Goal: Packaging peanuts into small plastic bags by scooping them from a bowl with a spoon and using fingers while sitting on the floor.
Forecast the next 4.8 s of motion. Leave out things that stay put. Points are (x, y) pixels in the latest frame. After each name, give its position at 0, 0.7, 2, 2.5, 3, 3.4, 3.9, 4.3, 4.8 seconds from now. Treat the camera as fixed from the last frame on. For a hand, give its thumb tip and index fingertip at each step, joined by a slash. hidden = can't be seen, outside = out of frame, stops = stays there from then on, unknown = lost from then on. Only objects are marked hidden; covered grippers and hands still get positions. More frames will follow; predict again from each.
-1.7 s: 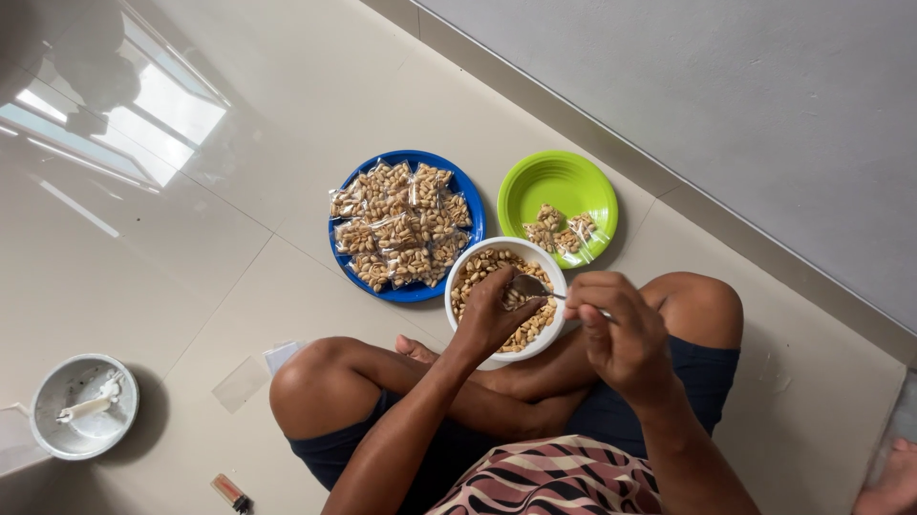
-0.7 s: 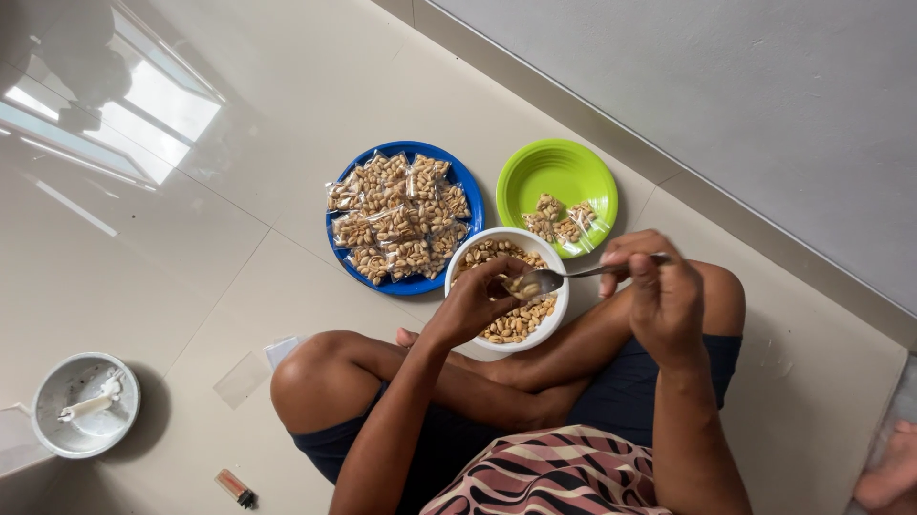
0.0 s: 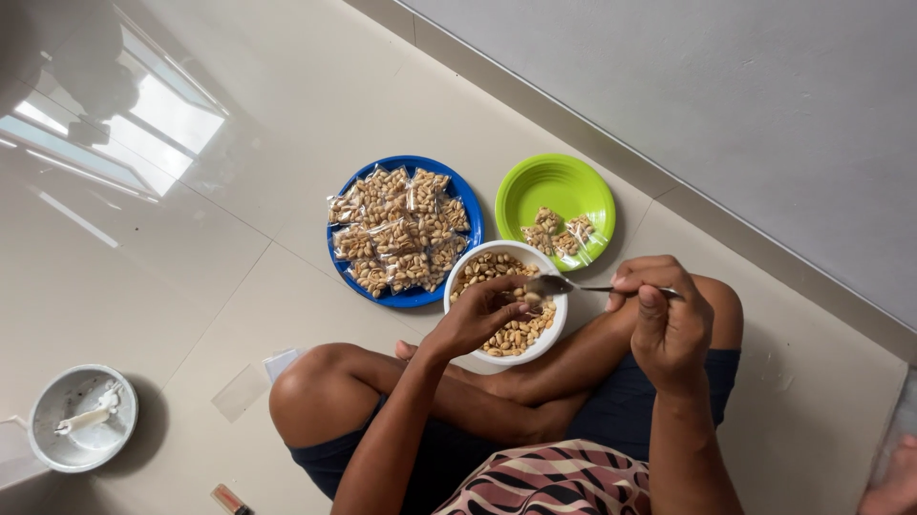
metal spoon: (590, 289) (578, 287) (619, 251) (582, 269) (562, 287) (572, 282) (543, 291) (553, 283) (553, 283)
small clear plastic peanut bag: (527, 300) (519, 297) (502, 282) (504, 288) (506, 300) (508, 288) (512, 287) (516, 300) (512, 297)
left hand: (525, 311)/(534, 284) (521, 316)/(526, 284) (501, 302)/(500, 280) (508, 311)/(508, 288) (509, 314)/(515, 290) (513, 310)/(513, 281) (515, 305)/(516, 280) (519, 295)/(518, 287) (517, 293)/(515, 299)
right hand: (640, 284)/(611, 283) (618, 291)/(590, 292) (701, 232)/(665, 237) (655, 269)/(614, 271) (628, 288)/(601, 286) (626, 260)/(603, 264) (583, 271)/(582, 254) (513, 292)/(518, 286) (515, 300)/(515, 291)

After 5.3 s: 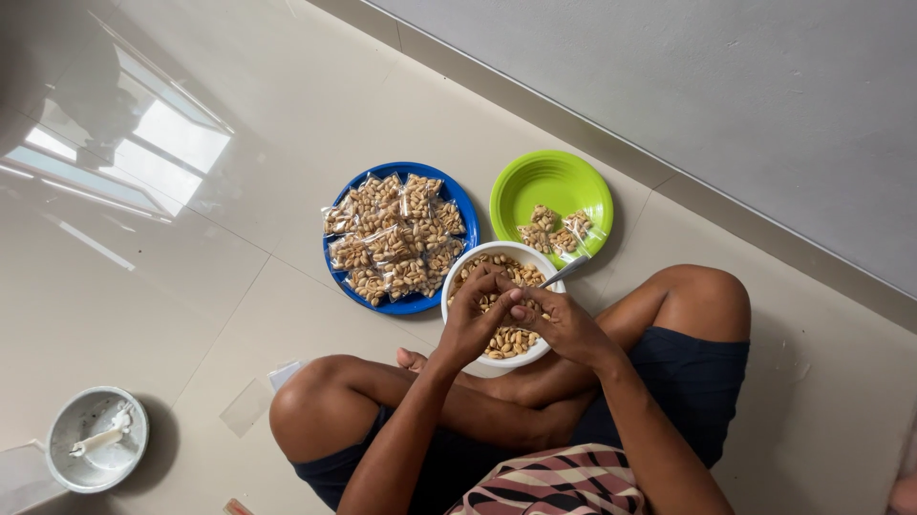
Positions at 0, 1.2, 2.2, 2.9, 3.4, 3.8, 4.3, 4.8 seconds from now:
small clear plastic peanut bag: (520, 305) (518, 301) (521, 286) (517, 301) (509, 291) (514, 302) stops
left hand: (519, 293)/(518, 299) (516, 290)/(514, 294) (525, 287)/(513, 277) (510, 291)/(505, 289) (513, 293)/(505, 290) (521, 299)/(517, 292) (524, 305)/(518, 294) (513, 285)/(513, 282)
right hand: (513, 315)/(506, 311) (506, 322)/(499, 313) (503, 307)/(504, 260) (500, 313)/(494, 308) (516, 293)/(516, 277) (519, 293)/(522, 283) (517, 291)/(524, 262) (521, 286)/(521, 283)

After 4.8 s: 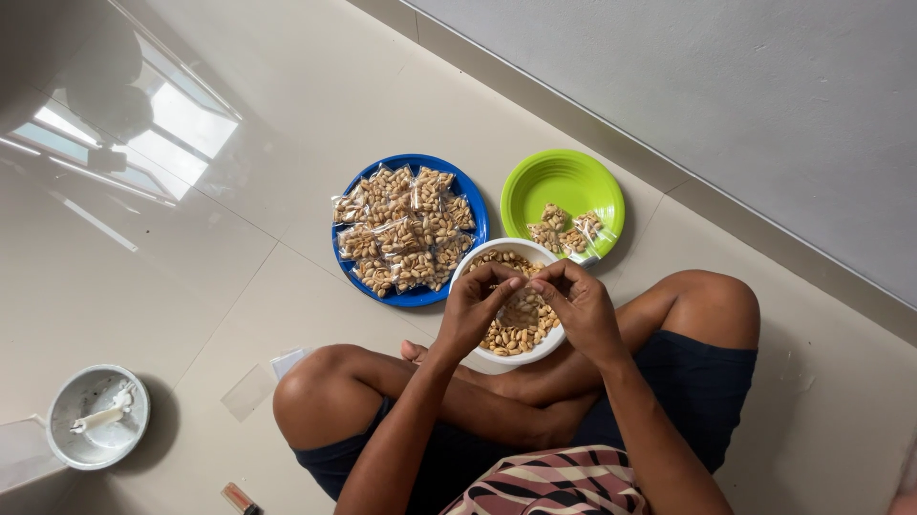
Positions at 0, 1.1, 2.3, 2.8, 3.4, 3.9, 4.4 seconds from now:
small clear plastic peanut bag: (523, 305) (524, 299) (524, 284) (510, 288) (558, 223) (549, 231) (538, 226)
left hand: (523, 284)/(522, 280) (525, 289)/(520, 278) (518, 279)/(507, 258) (508, 283)/(500, 280) (474, 268)/(472, 253) (463, 267)/(462, 254) (456, 270)/(454, 255)
right hand: (531, 285)/(531, 282) (505, 321)/(502, 306) (511, 295)/(511, 279) (504, 293)/(504, 277) (571, 210)/(574, 205) (568, 223)/(567, 216) (547, 222)/(544, 212)

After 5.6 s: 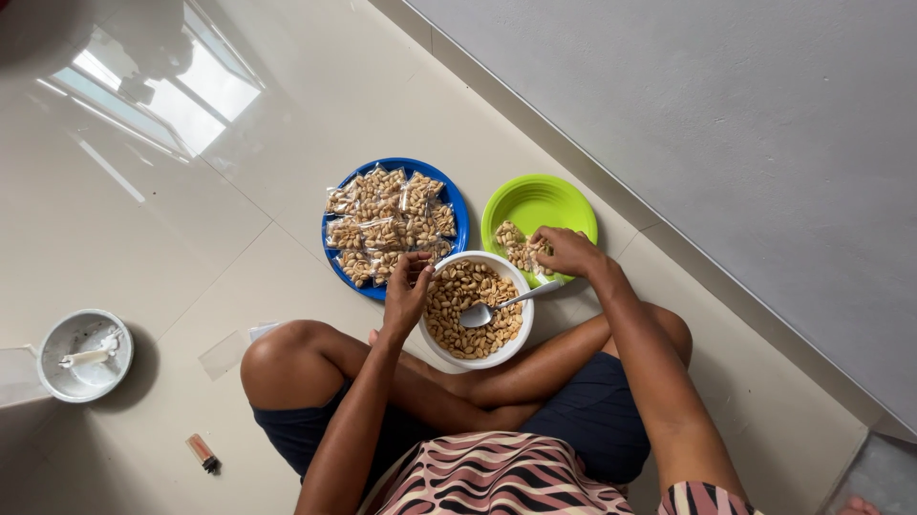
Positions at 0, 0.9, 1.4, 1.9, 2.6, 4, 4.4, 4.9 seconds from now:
small clear plastic peanut bag: hidden hidden hidden (231, 347) (434, 254) (474, 281) (479, 284) (482, 283)
left hand: (430, 268)/(430, 255) (307, 382)/(297, 375) (309, 394)/(300, 387) (242, 343)/(216, 336) (438, 256)/(438, 266) (462, 274)/(455, 282) (468, 274)/(468, 276) (485, 307)/(483, 248)
right hand: (539, 259)/(537, 246) (646, 285)/(644, 274) (644, 282)/(642, 273) (644, 284)/(647, 272) (586, 280)/(579, 270) (490, 285)/(486, 278) stops

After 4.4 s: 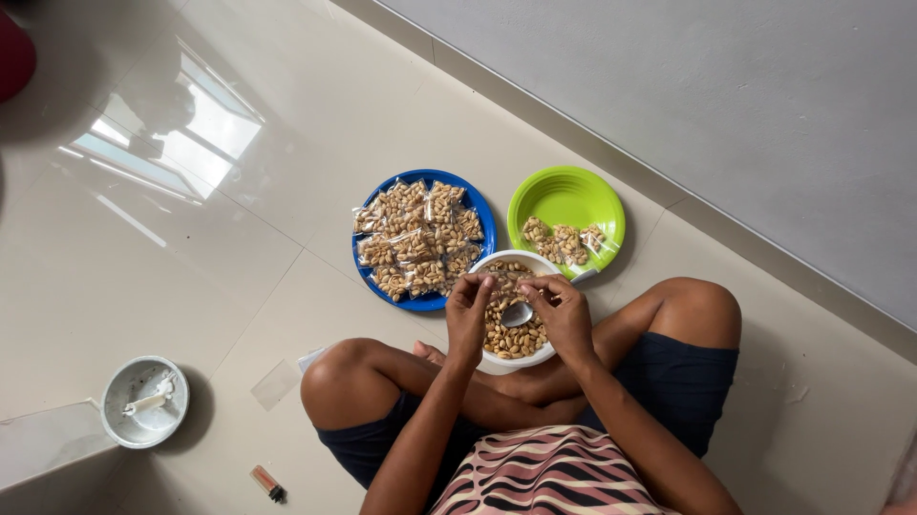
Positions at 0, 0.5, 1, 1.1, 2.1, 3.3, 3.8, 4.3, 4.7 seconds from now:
metal spoon: (552, 292) (552, 292) (552, 292) (552, 292) (539, 296) (576, 279) (572, 277) (553, 288) (551, 283)
small clear plastic peanut bag: (504, 288) (508, 286) (509, 307) (509, 307) (500, 300) (495, 297) (503, 302) (514, 299) (519, 296)
left hand: (492, 279)/(492, 281) (514, 310)/(504, 252) (518, 318)/(519, 293) (519, 316)/(518, 293) (519, 303)/(509, 291) (503, 305)/(493, 290) (510, 316)/(500, 298) (519, 316)/(514, 286) (528, 317)/(525, 276)
right hand: (521, 288)/(518, 282) (523, 289)/(514, 285) (517, 320)/(503, 312) (516, 324)/(501, 309) (552, 281)/(545, 296) (622, 266)/(610, 267) (616, 263)/(600, 265) (575, 280)/(565, 279) (566, 285)/(557, 276)

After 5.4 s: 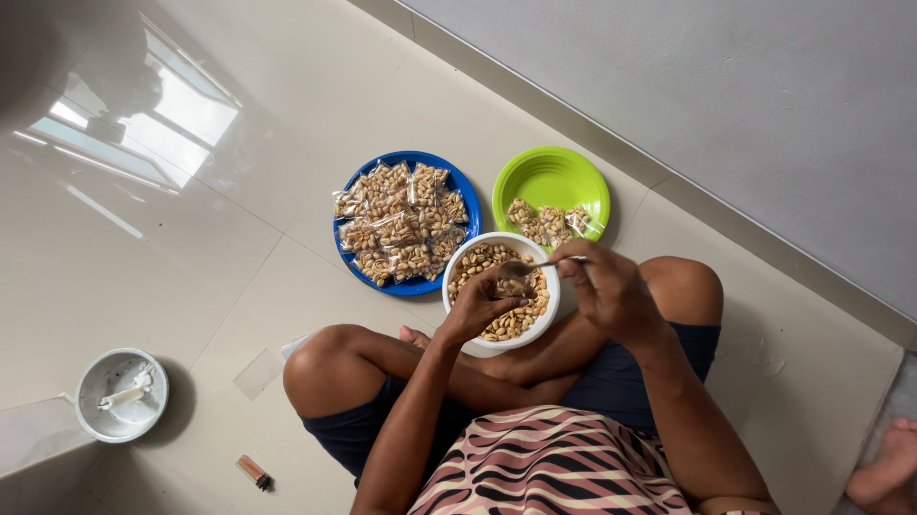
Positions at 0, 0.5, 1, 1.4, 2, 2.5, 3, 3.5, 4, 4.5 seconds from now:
metal spoon: (539, 265) (535, 284) (593, 241) (537, 273) (583, 251) (530, 269) (569, 242) (540, 279) stops
small clear plastic peanut bag: (512, 288) (513, 293) (491, 270) (476, 265) (491, 283) (499, 290) (494, 285) (487, 273) (494, 281) (498, 295)
left hand: (531, 306)/(529, 282) (526, 307)/(527, 280) (506, 286)/(502, 271) (484, 273)/(482, 251) (497, 296)/(500, 275) (505, 307)/(507, 284) (506, 301)/(508, 280) (488, 270)/(496, 265) (501, 276)/(503, 266) (504, 283)/(500, 285)
right hand: (560, 264)/(550, 260) (539, 271)/(534, 263) (642, 227)/(620, 231) (557, 262)/(545, 266) (625, 230)/(607, 235) (552, 258)/(540, 260) (617, 227)/(595, 231) (572, 260)/(576, 252) (504, 280)/(502, 265) (504, 289)/(500, 286)

